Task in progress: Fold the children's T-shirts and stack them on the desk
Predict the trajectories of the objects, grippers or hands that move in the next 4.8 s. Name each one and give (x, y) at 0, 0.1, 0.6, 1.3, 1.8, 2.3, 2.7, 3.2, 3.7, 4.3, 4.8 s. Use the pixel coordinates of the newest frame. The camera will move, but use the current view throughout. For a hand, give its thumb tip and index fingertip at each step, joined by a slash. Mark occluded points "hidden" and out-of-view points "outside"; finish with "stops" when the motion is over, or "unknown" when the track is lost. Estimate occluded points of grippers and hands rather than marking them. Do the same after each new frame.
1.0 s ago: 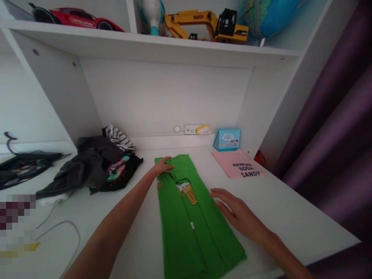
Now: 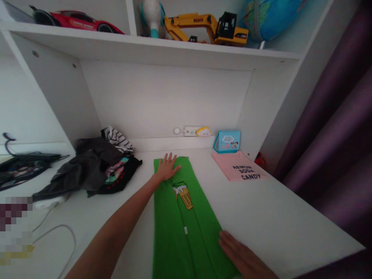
green T-shirt: (184, 209) (182, 212) (182, 216) (182, 200) (180, 196) (179, 182) (180, 211) (184, 205) (184, 223) (183, 212) (181, 204)
left hand: (180, 168)/(177, 158) (175, 171)/(173, 163) outside/(183, 249) (160, 180)/(160, 183) (158, 174)/(158, 175) (158, 161)/(157, 157) (146, 191)/(152, 190) (161, 229)/(181, 220) (176, 217)/(167, 192) (172, 188)/(166, 176) (183, 229)/(180, 201)
right hand: (227, 272)/(216, 243) (224, 272)/(212, 246) outside/(214, 263) (194, 172)/(192, 170) (192, 171)/(191, 167) (195, 157)/(197, 156) (184, 269)/(176, 259) (201, 225)/(200, 207) (185, 202)/(188, 181) (180, 184)/(185, 172) (180, 221)/(184, 198)

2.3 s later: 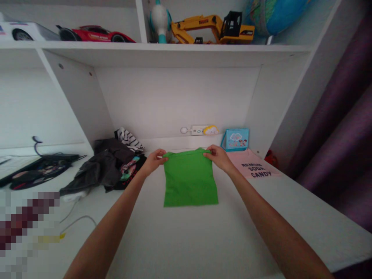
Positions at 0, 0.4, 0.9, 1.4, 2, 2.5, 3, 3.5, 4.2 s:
green T-shirt: (189, 178) (191, 207) (194, 203) (198, 221) (195, 207) (197, 195) (204, 203) (225, 208) (255, 153)
left hand: (168, 159)/(167, 155) (159, 186)/(164, 185) (175, 221)/(192, 214) (188, 211)/(178, 188) (183, 184)/(176, 173) (195, 222)/(191, 197) (172, 204)/(171, 193) (187, 203)/(182, 195) (235, 155)/(228, 148)
right hand: (204, 155)/(206, 154) (199, 254)/(191, 245) (213, 219)/(211, 202) (196, 197)/(198, 178) (190, 181)/(194, 170) (192, 214)/(194, 194) (214, 194)/(213, 191) (217, 190)/(216, 189) (261, 153)/(260, 151)

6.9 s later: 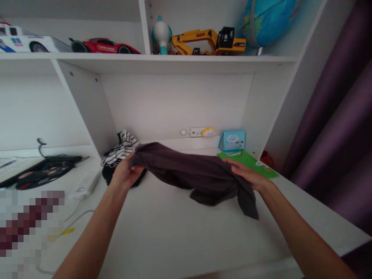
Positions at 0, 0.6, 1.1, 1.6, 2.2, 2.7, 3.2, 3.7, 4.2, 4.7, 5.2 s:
dark gray printed T-shirt: (192, 174) (175, 195) (177, 194) (194, 222) (194, 212) (193, 210) (196, 212) (197, 206) (191, 208) (195, 207) (197, 206)
left hand: (139, 152)/(141, 155) (125, 134)/(127, 133) (154, 205)/(155, 191) (178, 196)/(180, 186) (186, 178)/(180, 168) (187, 173)/(181, 163) (188, 183)/(183, 171) unknown
right hand: (227, 169)/(219, 167) (216, 132)/(215, 131) (198, 219)/(189, 195) (220, 178)/(215, 178) (208, 159)/(208, 158) (192, 168)/(194, 162) (195, 176)/(198, 166) (210, 205)/(210, 187) (217, 229)/(216, 208) outside/(127, 263) (150, 266)/(140, 259)

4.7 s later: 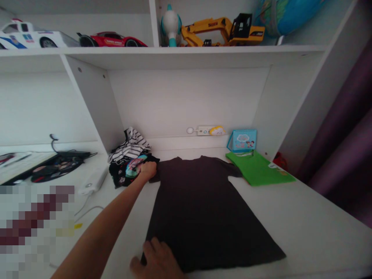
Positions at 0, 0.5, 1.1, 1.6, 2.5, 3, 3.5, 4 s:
dark gray printed T-shirt: (201, 208) (203, 207) (210, 207) (213, 206) (214, 208) (211, 207) stops
left hand: (155, 170)/(155, 169) (150, 159)/(149, 157) (179, 152)/(178, 149) (190, 158)/(189, 155) (189, 171)/(187, 165) (191, 171)/(189, 165) (199, 174)/(198, 167) unknown
right hand: outside/(133, 263) (156, 269)/(146, 260) (192, 259)/(187, 252) (199, 254)/(194, 253) (208, 254)/(199, 248) unknown

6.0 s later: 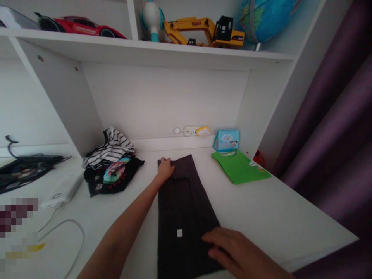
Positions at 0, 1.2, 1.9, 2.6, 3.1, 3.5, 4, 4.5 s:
dark gray printed T-shirt: (184, 209) (185, 203) (184, 208) (186, 213) (186, 208) (187, 205) (187, 202) (186, 201)
left hand: (175, 166)/(173, 159) (175, 168)/(171, 160) (183, 180)/(183, 171) outside/(180, 251) unknown
right hand: (210, 248)/(199, 238) (182, 167)/(185, 159) (195, 238)/(192, 205) outside/(214, 249) unknown

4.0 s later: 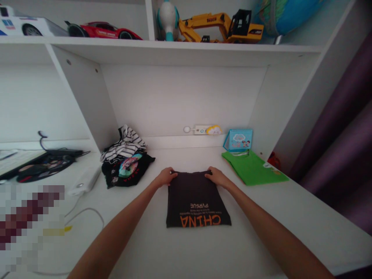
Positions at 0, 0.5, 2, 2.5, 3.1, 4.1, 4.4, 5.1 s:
dark gray printed T-shirt: (196, 199) (196, 198) (198, 213) (201, 214) (197, 204) stops
left hand: (177, 174)/(175, 175) (177, 173)/(175, 172) (165, 191)/(172, 187) (189, 213)/(178, 189) (196, 213)/(189, 186) (193, 205)/(183, 178) (196, 223)/(188, 190) (182, 202)/(179, 195)
right hand: (206, 175)/(207, 174) (208, 172)/(210, 171) (213, 228)/(202, 220) (198, 195)/(198, 178) (199, 193)/(203, 176) (199, 188)/(205, 173) (199, 210)/(203, 187) (221, 205)/(219, 196)

